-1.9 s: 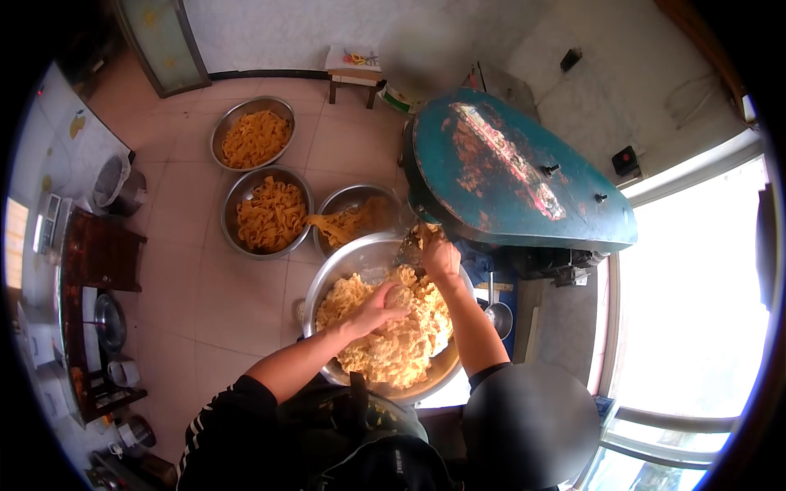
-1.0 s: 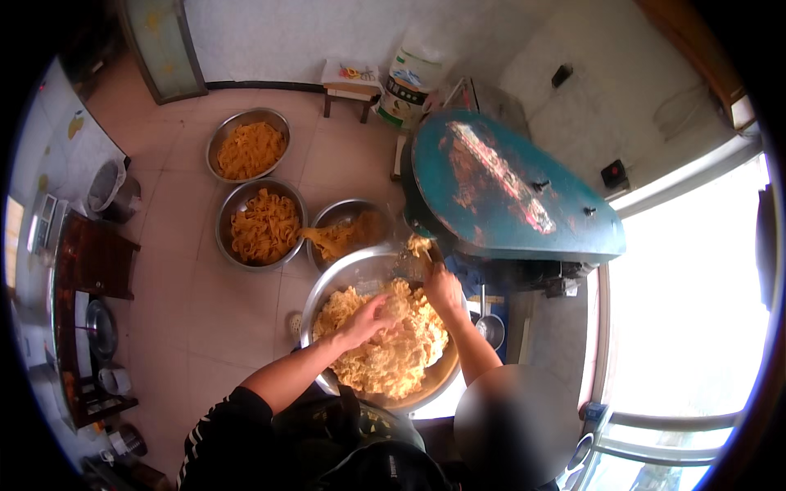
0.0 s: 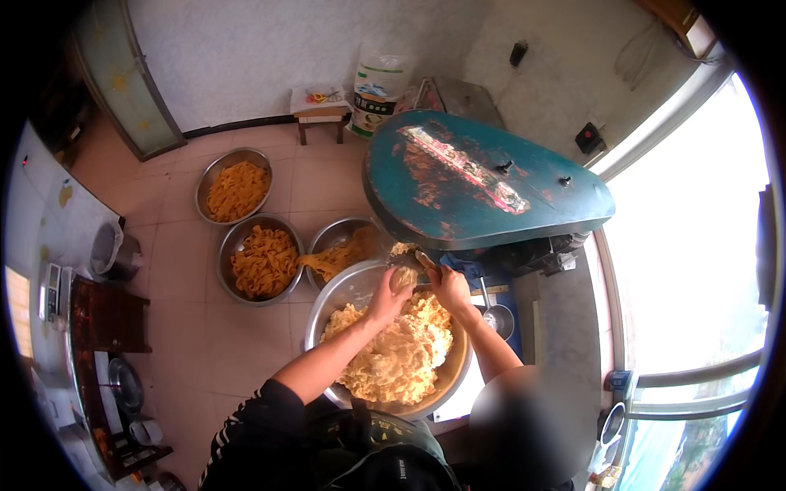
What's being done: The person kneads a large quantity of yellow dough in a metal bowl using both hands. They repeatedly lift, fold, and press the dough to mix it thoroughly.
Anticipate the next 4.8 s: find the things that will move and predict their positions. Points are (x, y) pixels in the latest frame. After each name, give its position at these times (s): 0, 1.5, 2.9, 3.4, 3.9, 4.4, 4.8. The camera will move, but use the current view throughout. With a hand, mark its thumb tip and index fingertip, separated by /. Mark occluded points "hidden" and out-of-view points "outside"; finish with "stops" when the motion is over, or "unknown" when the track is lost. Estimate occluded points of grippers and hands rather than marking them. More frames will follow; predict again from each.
wooden stick: (425, 260) (422, 260) (413, 259) (410, 255) (399, 267) (433, 274) (459, 326)
lump of yellow dough: (404, 277) (408, 250) (408, 250) hidden hidden hidden hidden
lump of yellow dough: hidden hidden hidden hidden (382, 341) (402, 258) (407, 253)
left hand: (412, 286)/(402, 268) (429, 325)/(418, 321) (410, 335)/(414, 319) (398, 334)/(409, 326) (387, 346)/(394, 342) (399, 281)/(406, 257) (426, 364)/(440, 345)
right hand: (431, 271)/(439, 275) (422, 263)/(429, 271) (411, 264)/(419, 268) (408, 255)/(415, 260) (401, 265)/(402, 255) (434, 281)/(441, 285) (462, 336)/(463, 331)

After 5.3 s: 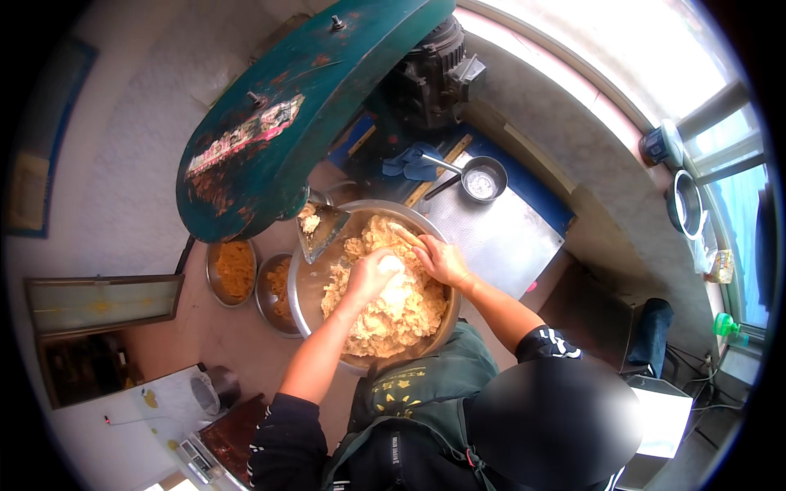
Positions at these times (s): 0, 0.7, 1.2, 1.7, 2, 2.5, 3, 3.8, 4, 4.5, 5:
wooden stick: (409, 238) (407, 242) (367, 237) (326, 219) (323, 219) (317, 219) (324, 222) (323, 210) (313, 221) (360, 218) (417, 234)
lump of yellow dough: (389, 265) (334, 273) (330, 296) (330, 290) (332, 280) (329, 289) (328, 289) (332, 287) (329, 285) (322, 223) (314, 229)
left hand: (397, 271)/(390, 256) (343, 270)/(344, 260) (339, 289)/(336, 284) (343, 283)/(340, 281) (345, 278)/(340, 274) (343, 296)/(337, 272) (341, 290)/(332, 273) (344, 291)/(337, 279) (343, 288)/(336, 275) (330, 227)/(320, 220) (388, 248)/(379, 236)
right hand: (416, 250)/(419, 241) (414, 252)/(418, 243) (375, 247)/(382, 239) (328, 224)/(330, 218) (322, 224)/(337, 215) (317, 226)/(327, 210) (321, 223)/(334, 217) (318, 213)/(333, 208) (313, 225)/(330, 218) (365, 225)/(376, 215) (424, 248)/(428, 239)

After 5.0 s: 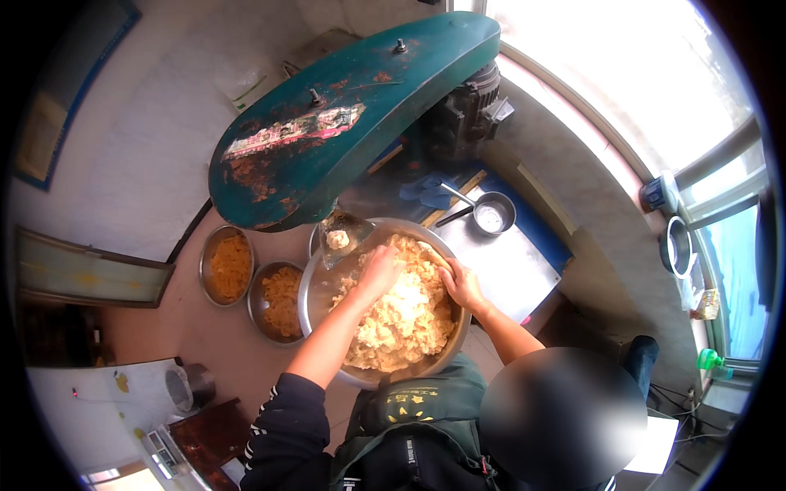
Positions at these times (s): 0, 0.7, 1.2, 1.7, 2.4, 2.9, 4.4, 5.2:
wooden stick: (434, 255) (426, 259) (425, 257) (409, 306) (390, 264) (356, 221) (344, 226) (378, 226)
lump of yellow dough: hidden (393, 287) (370, 289) (366, 303) (351, 317) (361, 315) (341, 295) (333, 235)
left hand: (405, 265)/(396, 253) (391, 296)/(393, 278) (370, 296)/(374, 274) (373, 315)/(369, 292) (370, 320)/(362, 302) (375, 324)/(376, 311) (356, 300)/(342, 282) (369, 255)/(363, 243)
right hand: (439, 269)/(443, 261) (432, 271)/(437, 262) (434, 270)/(438, 262) (418, 313)/(425, 308) (391, 270)/(400, 265) (356, 229)/(365, 223) (343, 231)/(356, 224) (389, 233)/(394, 226)

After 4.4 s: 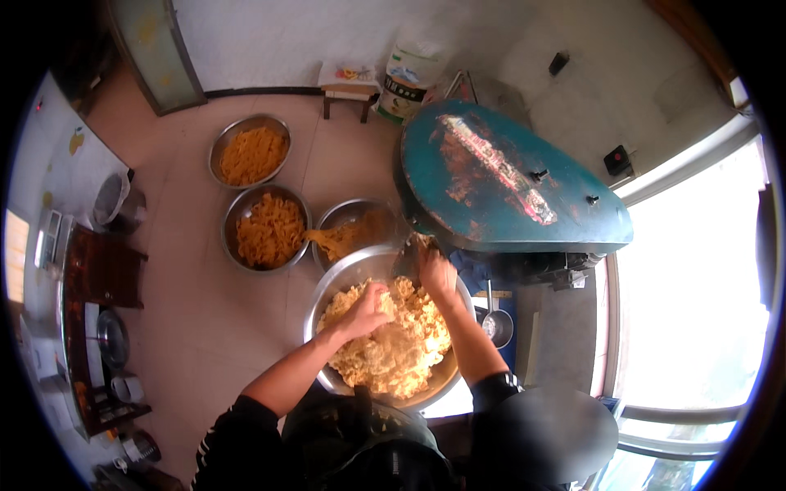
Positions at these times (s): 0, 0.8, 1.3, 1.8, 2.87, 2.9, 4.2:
wooden stick: (422, 248) (455, 279) (461, 325) (455, 335) (426, 348) (426, 349) (431, 249)
lump of yellow dough: (384, 302) (419, 252) stops
lump of yellow dough: hidden hidden hidden (412, 324) (407, 328) (407, 329) (371, 317)
left hand: (388, 314)/(386, 289) (426, 290)/(429, 277) (426, 343)/(433, 328) (408, 329)/(417, 321) (397, 326)/(412, 324) (397, 326)/(413, 323) (370, 319)/(376, 319)
right hand: (420, 252)/(430, 256) (460, 293)/(463, 289) (460, 336)/(462, 334) (454, 346)/(453, 345) (430, 358)/(434, 359) (430, 358)/(434, 359) (427, 249)/(436, 251)

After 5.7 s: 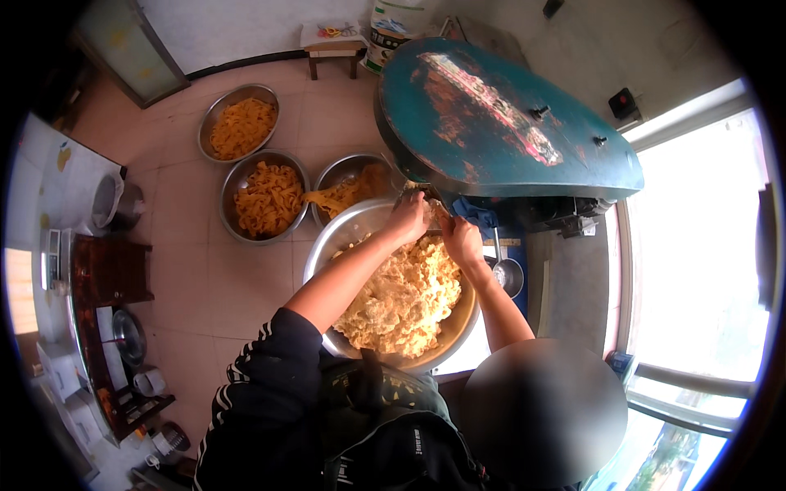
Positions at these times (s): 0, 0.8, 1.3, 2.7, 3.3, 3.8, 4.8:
wooden stick: (441, 215) (433, 229) (438, 206) (423, 209) (425, 204) (444, 230) (440, 210)
lump of yellow dough: hidden (388, 314) (401, 294) (377, 300) (396, 266) (432, 208) (418, 192)
left hand: (428, 220)/(424, 196) (389, 324)/(395, 295) (402, 308)/(398, 278) (392, 312)/(390, 289) (407, 277)/(399, 255) (422, 220)/(424, 202) (383, 278)/(381, 262)
right hand: (445, 220)/(454, 228) (434, 229)/(443, 236) (435, 207)/(444, 213) (424, 209)/(437, 215) (431, 209)/(439, 216) (450, 233)/(452, 236) (438, 210)/(449, 212)

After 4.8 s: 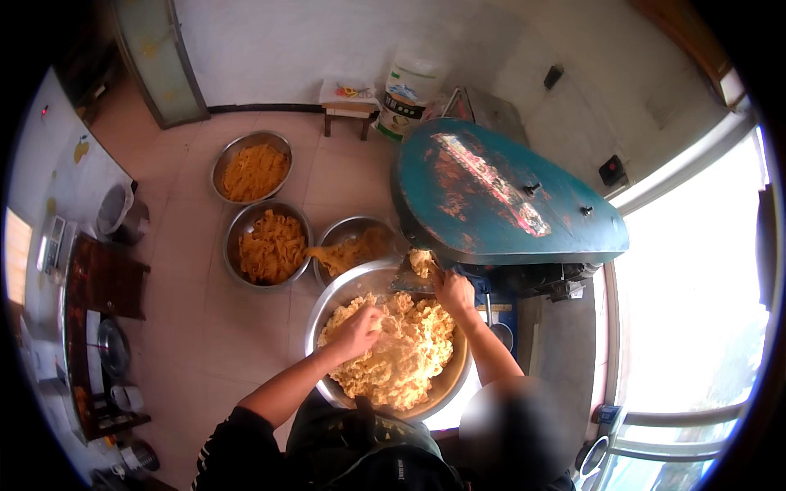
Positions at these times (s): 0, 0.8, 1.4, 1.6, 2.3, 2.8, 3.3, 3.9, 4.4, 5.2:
wooden stick: (435, 273) (429, 269) (429, 265) (436, 267) (431, 264) (432, 270) (427, 261) (432, 261) (419, 262) (421, 263)
lump of yellow dough: (376, 323) (338, 332) (342, 341) (346, 346) (343, 345) (339, 342) (339, 341) (339, 341) (339, 341) (333, 330)
left hand: (378, 333)/(377, 318) (342, 343)/(340, 328) (346, 351)/(344, 336) (349, 355)/(346, 340) (346, 355)/(344, 332) (342, 351)/(339, 329) (343, 351)/(341, 331) (343, 351)/(341, 332) (343, 351)/(340, 332) (343, 339)/(336, 319)
right hand: (433, 272)/(443, 275) (431, 275)/(439, 272) (432, 271)/(439, 273) (437, 274)/(441, 273) (430, 271)/(437, 266) (431, 276)/(440, 280) (424, 268)/(435, 268) (433, 274)/(432, 258) (415, 267)/(424, 263) (425, 272)/(434, 276)

